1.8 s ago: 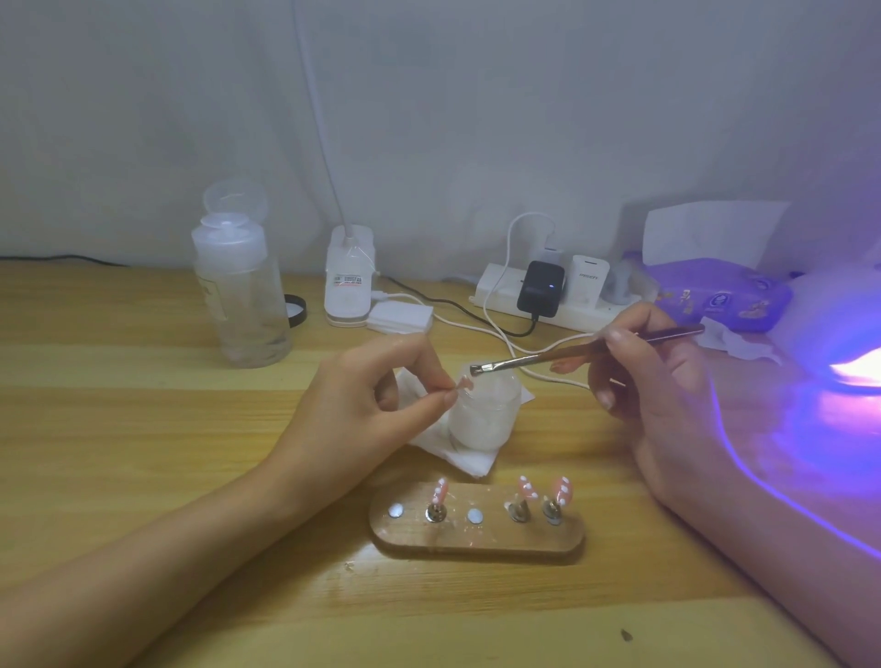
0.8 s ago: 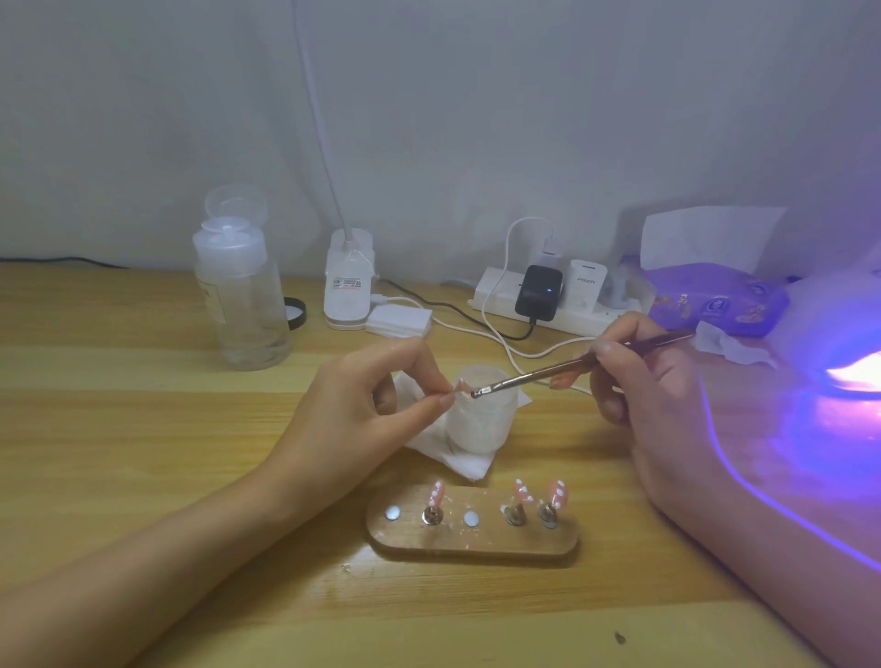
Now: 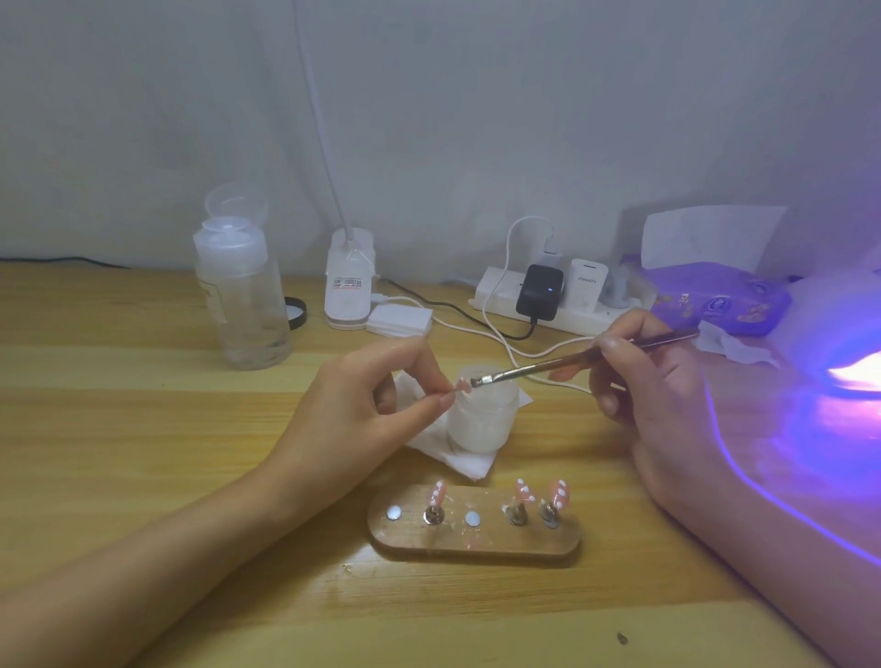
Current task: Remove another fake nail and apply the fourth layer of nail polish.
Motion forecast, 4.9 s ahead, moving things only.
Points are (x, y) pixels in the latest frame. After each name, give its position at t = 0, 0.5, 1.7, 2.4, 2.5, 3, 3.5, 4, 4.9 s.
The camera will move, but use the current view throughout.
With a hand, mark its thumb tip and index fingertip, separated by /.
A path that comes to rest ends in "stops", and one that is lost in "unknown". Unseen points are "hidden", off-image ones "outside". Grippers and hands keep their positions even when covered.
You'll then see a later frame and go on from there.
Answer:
thin brown nail brush: (582, 358) (593, 357) (611, 328) (562, 361) (571, 361) (569, 361) (574, 354) (570, 363) (582, 358)
pink polka-dot fake nail on peg: (463, 386) (462, 387) (462, 389) (461, 388) (462, 387) (461, 387) (462, 388) (460, 387) (438, 243)
left hand: (453, 396)/(438, 401) (450, 396)/(438, 403) (448, 401)/(438, 402) (450, 400)/(440, 401) (450, 400)/(438, 401) (451, 402)/(439, 403) (450, 402)/(438, 403) (451, 400)/(439, 403) (467, 271)/(438, 271)
right hand: (597, 332)/(618, 357) (608, 333)/(623, 353) (634, 312)/(640, 327) (580, 332)/(592, 361) (588, 335)/(601, 360) (584, 337)/(598, 362) (590, 333)/(605, 358) (582, 336)/(598, 364) (599, 335)/(613, 359)

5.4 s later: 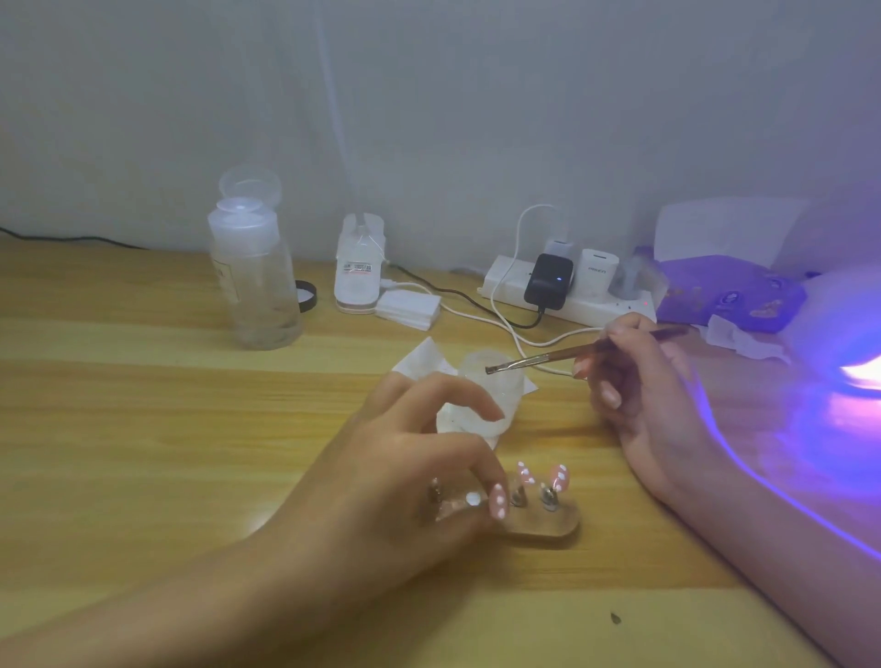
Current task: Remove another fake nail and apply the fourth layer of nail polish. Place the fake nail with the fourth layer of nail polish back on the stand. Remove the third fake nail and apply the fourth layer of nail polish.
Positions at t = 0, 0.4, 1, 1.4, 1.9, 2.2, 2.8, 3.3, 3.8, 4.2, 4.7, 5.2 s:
thin brown nail brush: (586, 350) (587, 350) (587, 349) (591, 348) (597, 350) (612, 327) (564, 331) (590, 348) (579, 341) (585, 340) (582, 345) (560, 339)
pink polka-dot fake nail on peg: (497, 503) (477, 486) (445, 493) stops
pink polka-dot fake nail on peg: (522, 485) (522, 485) (522, 485) (492, 480) (504, 499) (482, 436) (448, 335) (455, 346) (465, 365) stops
oval wooden nail stand: (476, 505) (478, 507) (453, 507) (454, 505) (465, 509) (445, 506) stops
left hand: (509, 511)/(504, 515) (492, 515)/(488, 486) (500, 547)/(469, 457) (493, 508)/(486, 495) (519, 465)/(481, 489) (514, 407)/(489, 413) (451, 349)/(446, 347) (461, 355)/(453, 355) (454, 371)/(449, 371) stops
right hand: (605, 326)/(615, 350) (602, 327)/(611, 349) (606, 327)/(616, 349) (606, 321)/(613, 349) (613, 322)/(627, 351) (608, 297)/(615, 326) (550, 305)/(564, 334) (606, 319)/(612, 346) (609, 314)/(608, 342) (603, 313)/(609, 344) (601, 313)/(609, 344) (546, 316)/(559, 346)

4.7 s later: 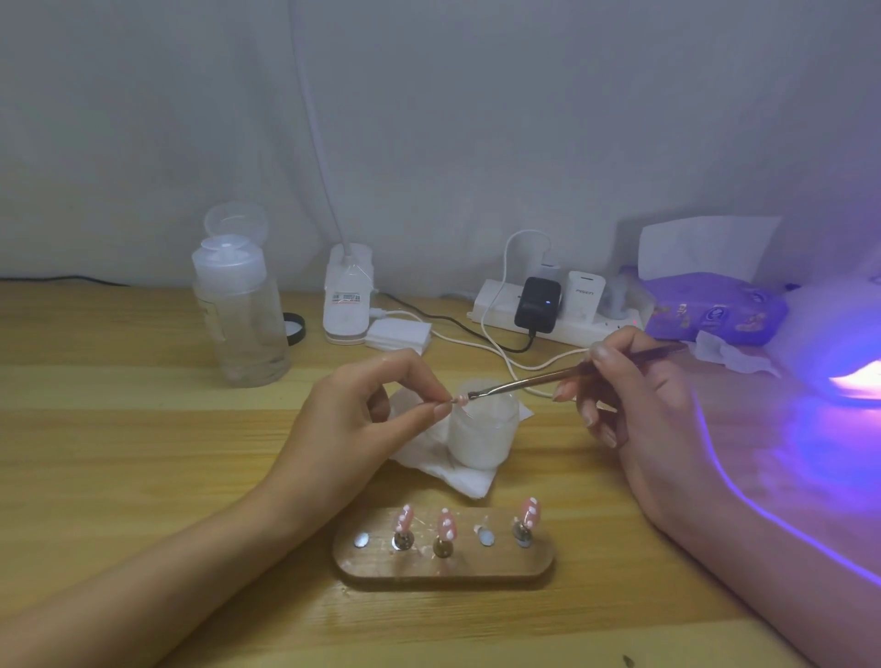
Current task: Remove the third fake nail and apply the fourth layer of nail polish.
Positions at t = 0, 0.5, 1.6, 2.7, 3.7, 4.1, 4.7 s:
thin brown nail brush: (575, 370) (554, 367) (568, 371) (571, 371) (568, 375) (570, 369) (573, 367)
right hand: (593, 338)/(602, 369) (538, 344)/(553, 373) (597, 345)/(593, 372) (588, 343)/(596, 369) (584, 347)/(590, 373) (590, 343)/(594, 370) (592, 342)/(601, 369)

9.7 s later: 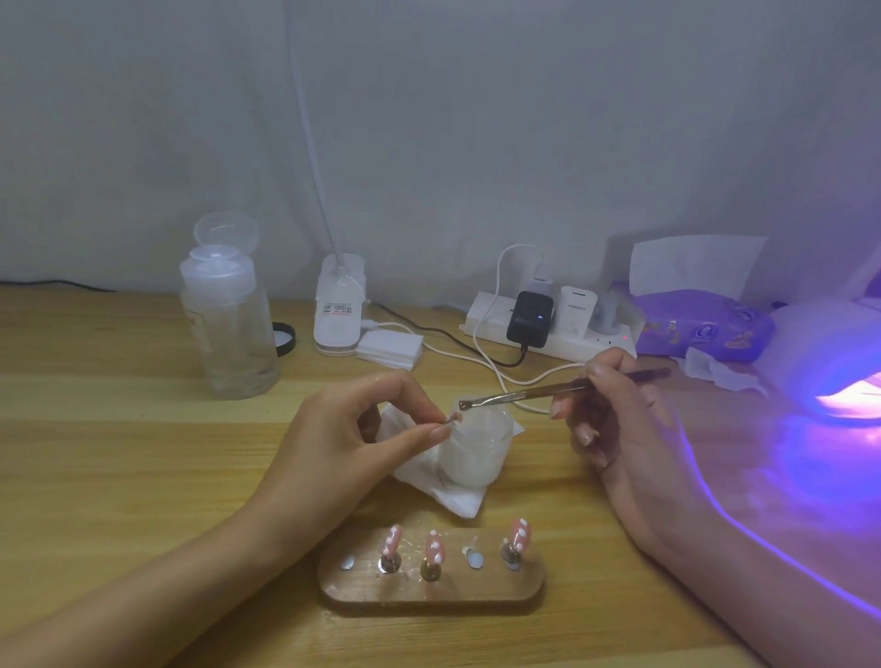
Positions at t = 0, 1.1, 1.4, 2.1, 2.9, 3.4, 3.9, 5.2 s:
thin brown nail brush: (564, 387) (561, 391) (559, 392) (570, 385) (568, 393) (569, 390) (592, 386) (563, 387)
right hand: (584, 364)/(595, 392) (572, 361)/(583, 391) (574, 363)/(582, 391) (588, 362)/(593, 388) (587, 365)/(594, 393) (585, 362)/(591, 391) (601, 354)/(613, 387) (594, 359)/(599, 384)

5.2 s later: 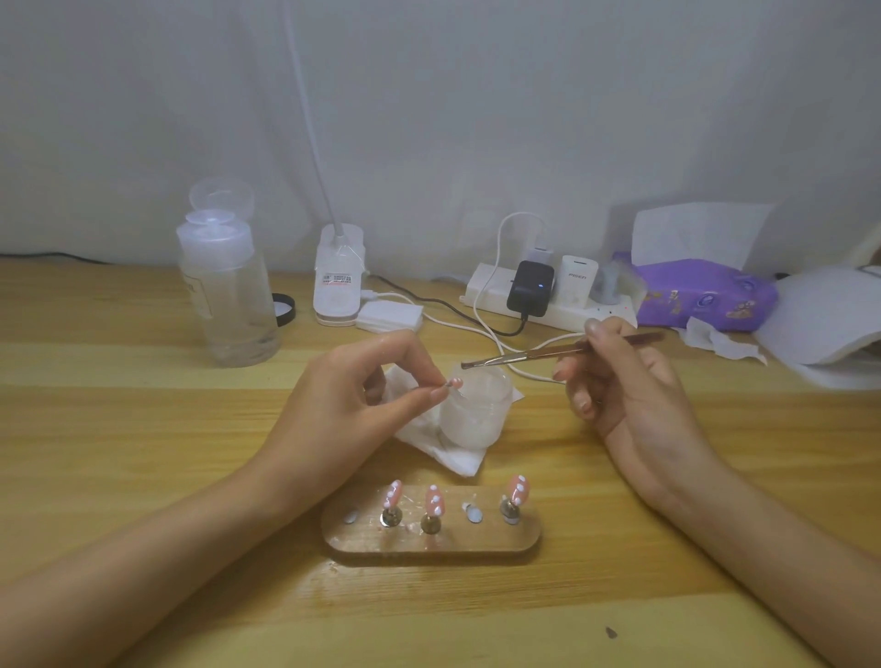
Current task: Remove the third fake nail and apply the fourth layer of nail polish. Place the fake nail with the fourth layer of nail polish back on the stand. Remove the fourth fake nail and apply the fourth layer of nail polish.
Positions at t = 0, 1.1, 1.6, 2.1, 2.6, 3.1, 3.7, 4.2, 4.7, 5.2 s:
thin brown nail brush: (563, 350) (561, 356) (560, 355) (570, 359) (584, 354) (571, 358) (573, 356) (591, 353) (563, 340) (571, 346)
pink polka-dot fake nail on peg: (454, 384) (454, 381) (449, 380) (451, 382) (509, 344) (492, 511) (482, 512) stops
pink polka-dot fake nail on peg: (515, 497) (515, 497) (515, 497) (515, 497) (515, 497) (515, 497) (520, 492) (516, 428) (423, 325) (440, 351)
left hand: (454, 391)/(433, 394) (446, 391)/(430, 395) (450, 394)/(435, 401) (451, 394)/(435, 397) (540, 380)/(524, 368) (517, 529)/(502, 527) (549, 511)/(518, 490) (545, 435)/(538, 450) (442, 336)/(429, 337) (435, 352)/(439, 355)
right hand: (594, 321)/(598, 346) (578, 324)/(591, 354) (582, 322)/(592, 355) (584, 330)/(601, 354) (590, 327)/(601, 351) (587, 328)/(597, 354) (589, 328)/(597, 353) (601, 324)/(614, 353) (555, 314)/(563, 342) (583, 313)/(593, 339)

